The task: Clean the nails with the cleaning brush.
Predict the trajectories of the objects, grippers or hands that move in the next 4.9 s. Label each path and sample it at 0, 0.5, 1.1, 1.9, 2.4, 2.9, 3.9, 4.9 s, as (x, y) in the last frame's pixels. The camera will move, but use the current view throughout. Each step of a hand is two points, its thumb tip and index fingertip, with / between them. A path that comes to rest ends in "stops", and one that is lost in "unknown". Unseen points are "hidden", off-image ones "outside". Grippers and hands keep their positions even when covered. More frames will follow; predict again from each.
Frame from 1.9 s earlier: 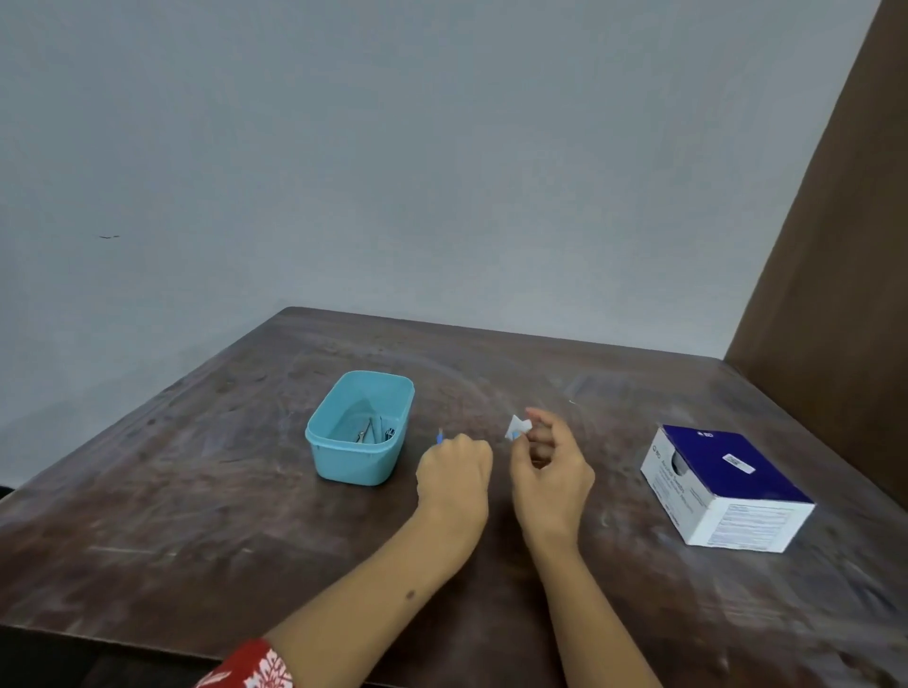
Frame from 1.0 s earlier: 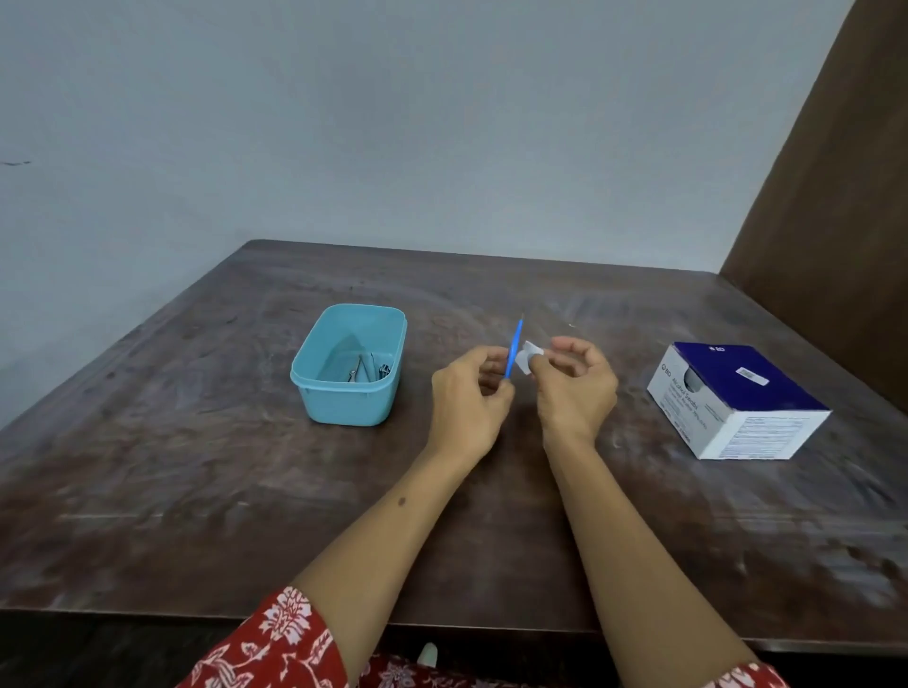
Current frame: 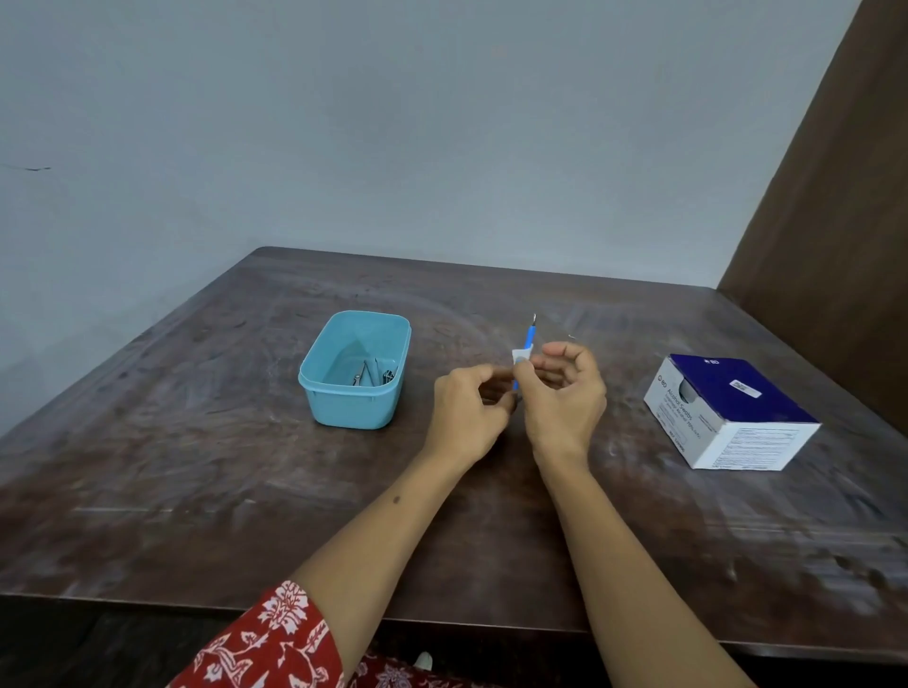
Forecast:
thin blue nail tool with metal tip: (524, 360) (522, 366) (509, 363) (510, 368) (511, 365) (504, 362) (511, 357) (514, 348)
small white alcohol wipe: (521, 356) (526, 340) (513, 346) (532, 340) (532, 332) (515, 341) (506, 356) (507, 353)
left hand: (511, 391)/(518, 370) (505, 394)/(520, 374) (493, 384)/(511, 369) stops
right hand: (520, 362)/(541, 349) (530, 348)/(527, 341) (516, 353)/(515, 348) (532, 347)/(532, 341) (533, 344)/(533, 342) (518, 353)/(515, 349) (510, 352)/(511, 351) (509, 356)/(509, 346)

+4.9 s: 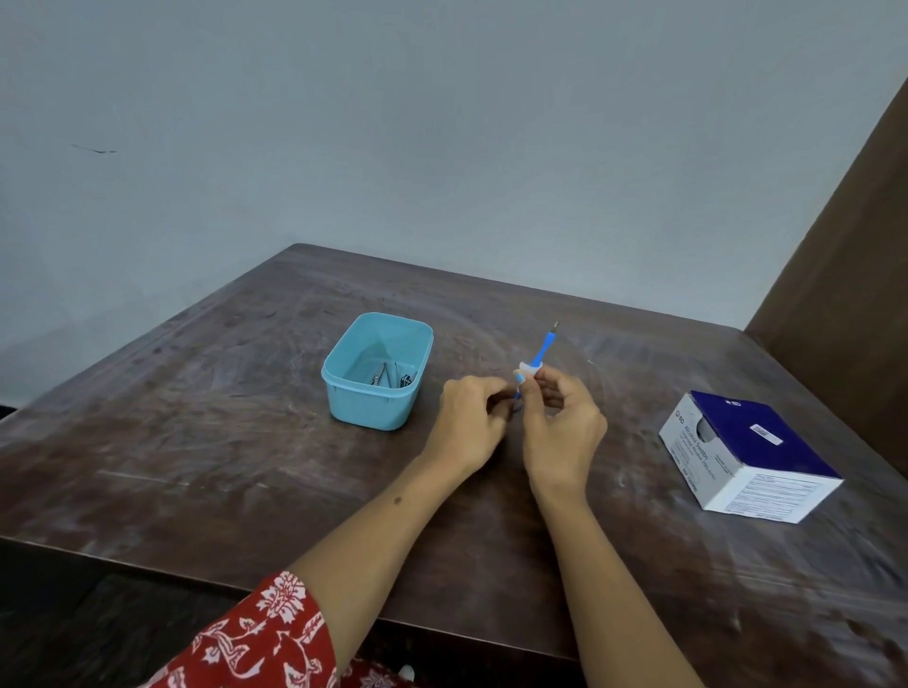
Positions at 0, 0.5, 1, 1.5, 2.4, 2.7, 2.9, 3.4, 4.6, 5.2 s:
thin blue nail tool with metal tip: (533, 366) (541, 364) (530, 369) (512, 373) stops
small white alcohol wipe: (526, 370) (534, 367) (524, 377) (513, 384) hidden hidden hidden hidden hidden hidden
left hand: (509, 398)/(524, 390) (514, 399)/(531, 388) (502, 371)/(506, 352) (503, 357)/(506, 342) (512, 364)/(515, 350) stops
right hand: (528, 373)/(529, 364) (532, 369)/(536, 363) (525, 382)/(524, 375) (509, 392)/(506, 384) (507, 391)/(506, 399) (504, 393)/(504, 406) (509, 386)/(507, 379) (504, 392)/(502, 403) (507, 389)/(507, 389) (508, 389)/(507, 386)

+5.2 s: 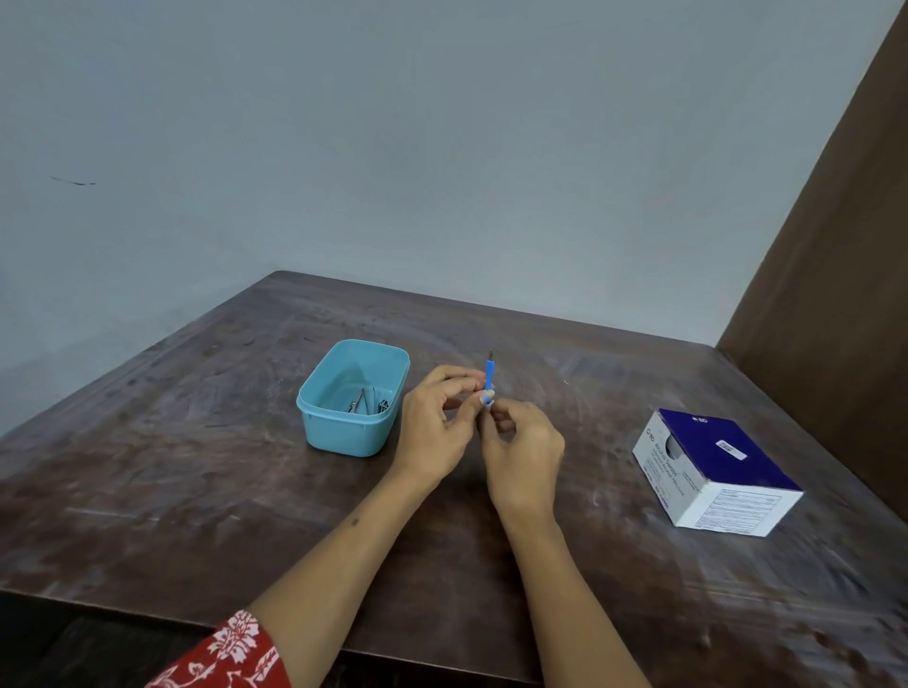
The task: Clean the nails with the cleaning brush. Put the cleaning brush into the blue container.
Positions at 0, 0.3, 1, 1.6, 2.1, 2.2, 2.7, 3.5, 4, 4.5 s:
thin blue nail tool with metal tip: (487, 392) (488, 393) (490, 396) (488, 394) (488, 389) (487, 389) (376, 341) hidden hidden hidden
small white alcohol wipe: hidden hidden hidden hidden hidden hidden (486, 416) (498, 408) (727, 635) outside
left hand: (485, 390)/(490, 376) (487, 391)/(491, 377) (484, 393)/(490, 379) (485, 392)/(490, 379) (484, 387)/(490, 374) (485, 385)/(491, 372) (377, 338)/(371, 345) (370, 363)/(378, 366) (684, 650)/(708, 604) outside
right hand: (482, 412)/(481, 409) (479, 413)/(480, 419) (480, 417)/(482, 424) (481, 418)/(482, 420) (481, 418)/(480, 419) (484, 419)/(482, 422) (489, 416)/(490, 413) (499, 406)/(504, 402) (723, 643)/(726, 633) outside

